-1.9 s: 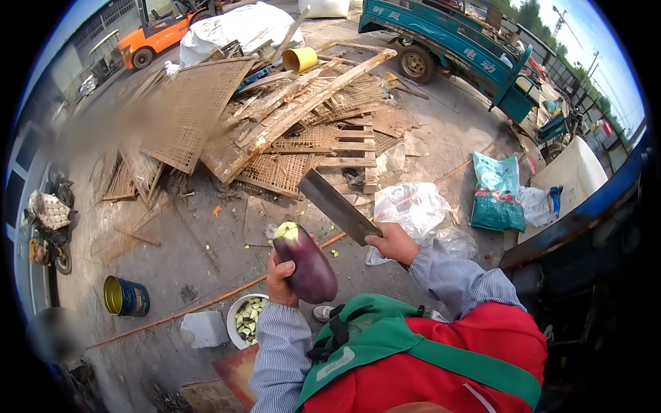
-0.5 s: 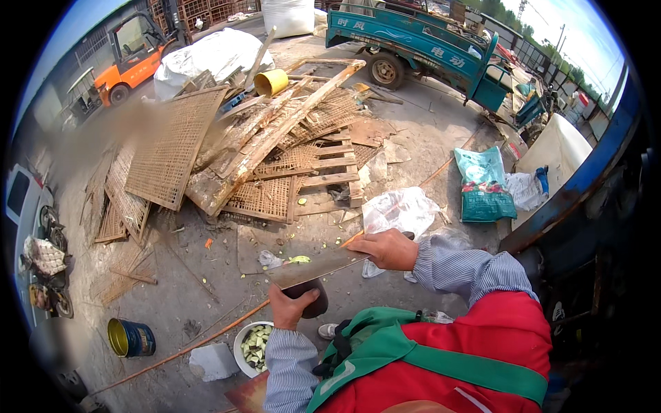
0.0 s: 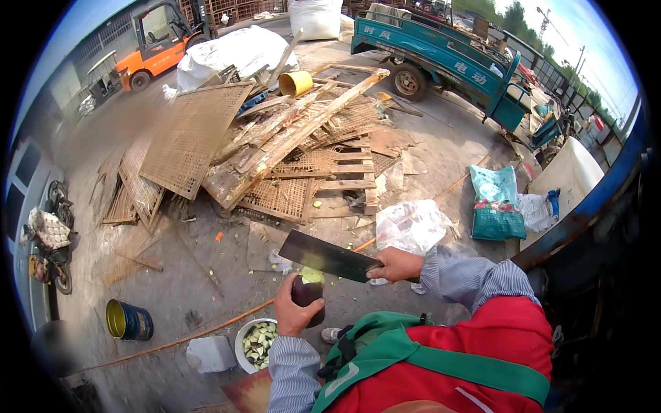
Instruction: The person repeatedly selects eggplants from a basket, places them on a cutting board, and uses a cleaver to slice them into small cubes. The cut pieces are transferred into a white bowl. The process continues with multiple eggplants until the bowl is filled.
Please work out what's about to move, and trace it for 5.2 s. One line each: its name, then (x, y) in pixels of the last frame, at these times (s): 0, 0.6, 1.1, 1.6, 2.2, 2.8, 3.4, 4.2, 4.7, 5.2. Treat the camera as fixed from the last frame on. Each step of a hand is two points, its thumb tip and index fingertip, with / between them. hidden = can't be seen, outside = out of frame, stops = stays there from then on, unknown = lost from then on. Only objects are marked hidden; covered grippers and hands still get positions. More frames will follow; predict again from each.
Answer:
steel cleaver: (328, 257) (269, 316) (288, 313) (302, 316) (287, 408) outside (285, 406) (294, 408) (295, 407) outside
large plump purple eggplant: (308, 296) (291, 336) (288, 343) (294, 389) (291, 405) (288, 401) (287, 398) (297, 403) (298, 403) (302, 405)
left hand: (322, 301)/(297, 274) (284, 327)/(271, 306) (282, 333)/(269, 303) (281, 392)/(281, 390) (294, 409)/(293, 409) (292, 404)/(292, 406) (291, 401)/(297, 406) (304, 407)/(303, 410) (305, 405)/(301, 408) (311, 407)/(306, 410)
right hand: (368, 276)/(371, 276) (315, 289)/(290, 287) (324, 280)/(304, 277) (329, 313)/(330, 311) (302, 387)/(295, 390) (293, 393)/(287, 396) (290, 384)/(283, 388) (307, 387)/(302, 388) (306, 388)/(300, 391) (307, 393)/(300, 395)

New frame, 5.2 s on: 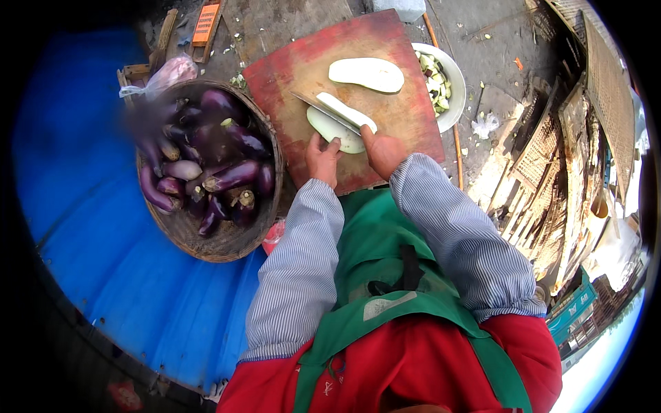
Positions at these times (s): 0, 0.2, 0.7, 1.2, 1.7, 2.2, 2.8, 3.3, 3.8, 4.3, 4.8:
steel cleaver: (328, 114) (352, 124) (342, 138) (340, 131) (361, 83) (360, 79) (388, 90) (364, 99) (374, 108) (405, 135) (413, 133)
large plump purple eggplant: (341, 124) (340, 126) (342, 122) (337, 114) (361, 92) (363, 88) (363, 97) (361, 96) (358, 97) (348, 103) (359, 97)
left hand: (337, 139)/(330, 127) (330, 139)/(321, 129) (336, 137)/(323, 133) (330, 142)/(317, 136) (355, 109)/(354, 87) (355, 105)/(360, 86) (350, 115)/(355, 96) (353, 116)/(353, 97) (348, 122)/(350, 100) (295, 102)/(308, 93) (338, 106)/(356, 71)
right hand: (372, 145)/(369, 133) (395, 163)/(393, 150) (391, 173)/(387, 162) (383, 164)/(382, 153) (425, 113)/(418, 102) (417, 98)/(407, 86) (440, 127)/(434, 115) (415, 134)/(408, 119) (422, 145)/(421, 135) (434, 178)/(435, 169) (432, 185)/(435, 174)

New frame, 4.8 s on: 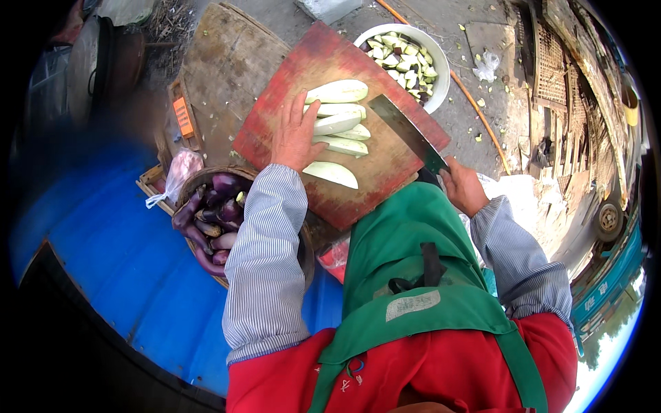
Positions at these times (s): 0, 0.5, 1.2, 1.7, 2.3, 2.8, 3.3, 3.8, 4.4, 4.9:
steel cleaver: (404, 130) (402, 118) (353, 96) (359, 116) (358, 114) (347, 104) (355, 133) (343, 118) (357, 99) (360, 139)
large plump purple eggplant: (336, 124) (345, 122) (355, 110) (358, 111) (358, 110) (360, 107) (360, 112) (361, 108) (367, 104) (364, 112)
left hand: (322, 141)/(319, 104) (340, 152)/(327, 98) (367, 143)/(332, 107) (366, 143)/(330, 109) (367, 142)/(326, 109) (367, 141)/(331, 109) (367, 151)/(323, 118) (364, 146)/(330, 119) (369, 144)/(331, 115) (367, 150)/(332, 127)
right hand: (443, 173)/(443, 161) (430, 168)/(433, 155) (400, 141)/(394, 122) (412, 162)/(406, 145) (409, 161)/(402, 143) (389, 143)/(386, 127) (408, 177)/(403, 159) (387, 156)/(386, 144) (391, 138)/(392, 126) (408, 174)/(403, 159)

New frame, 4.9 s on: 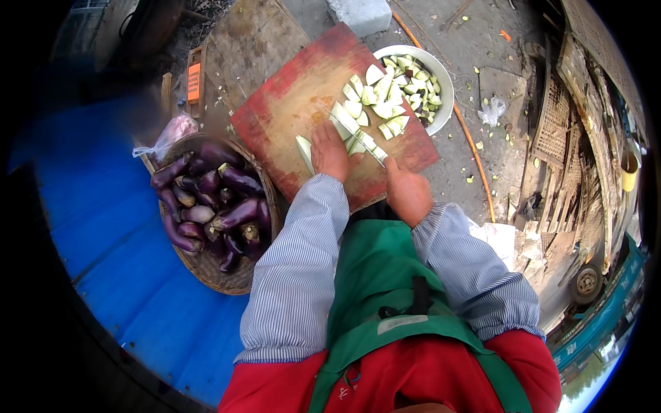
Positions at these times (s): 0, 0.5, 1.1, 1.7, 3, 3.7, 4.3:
steel cleaver: (353, 137) (348, 104) (341, 131) (347, 114) (335, 146) (339, 149) (351, 132)
left hand: (357, 155)/(330, 123) (358, 158)/(331, 121) (357, 159)/(331, 127) (355, 162)/(324, 125) (345, 167)/(326, 145) (317, 187)/(300, 181) (313, 178)/(304, 172)
right hand: (393, 182)/(391, 166) (377, 146)/(378, 133) (377, 171)/(377, 159) (381, 161)/(382, 148) (373, 188)/(372, 174) (371, 186)/(370, 173) (388, 168)/(385, 153)

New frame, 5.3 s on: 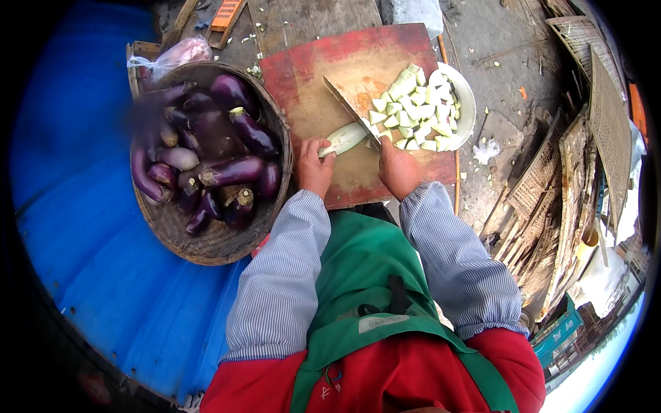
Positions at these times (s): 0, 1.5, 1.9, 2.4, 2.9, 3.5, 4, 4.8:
steel cleaver: (351, 110) (339, 124) (337, 127) (352, 177) (362, 154) (425, 132) (451, 129) (433, 129)
large plump purple eggplant: (400, 115) (398, 117) (401, 119) (401, 115) (396, 116) (434, 119) (450, 100) (450, 100)
left hand: (331, 155)/(325, 145) (334, 157)/(330, 147) (329, 156)/(326, 147) (326, 112)/(324, 111) (396, 75)/(379, 56) (459, 88)/(444, 75) (462, 68)/(449, 64) (208, 199)/(195, 202)
right hand: (384, 157)/(384, 140) (371, 165)/(370, 151) (363, 167)/(366, 157) (389, 217)/(388, 207) (391, 194)/(391, 181) (447, 178)/(447, 166) (473, 181)/(473, 168) (452, 168)/(449, 166)

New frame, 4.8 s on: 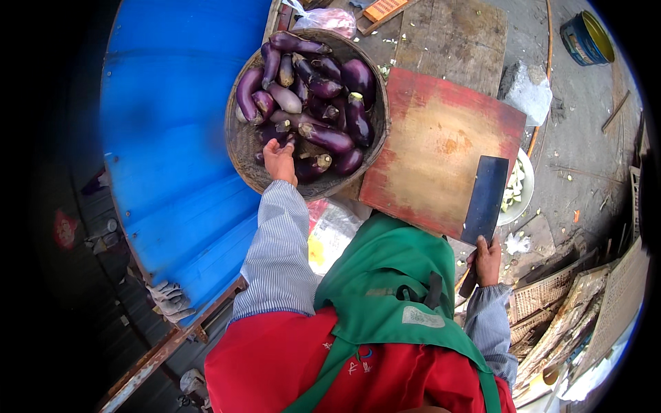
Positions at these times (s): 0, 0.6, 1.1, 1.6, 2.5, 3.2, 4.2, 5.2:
steel cleaver: (485, 199) (462, 181) (449, 175) (476, 192) (489, 199) (472, 196) (475, 178) (441, 173)
curved dark purple eggplant: (312, 166) (312, 166) (273, 127) (457, 133) (486, 187) stops
small dark purple eggplant: (288, 144) (292, 148) (273, 154) (415, 123) (436, 135) (452, 168) (460, 169) (414, 135)
left hand: (290, 144)/(276, 139) (299, 154)/(285, 147) (252, 152)/(269, 141) (395, 120)/(417, 119) (431, 156)/(443, 129) (444, 180)/(460, 143) (452, 183)/(462, 150) (425, 149)/(410, 147)
right hand: (481, 236)/(480, 234) (462, 220)/(465, 216) (449, 215)/(450, 208) (467, 234)/(468, 225) (479, 241)/(481, 232) (483, 254)/(488, 237) (488, 231)/(492, 219) (448, 231)/(453, 219)

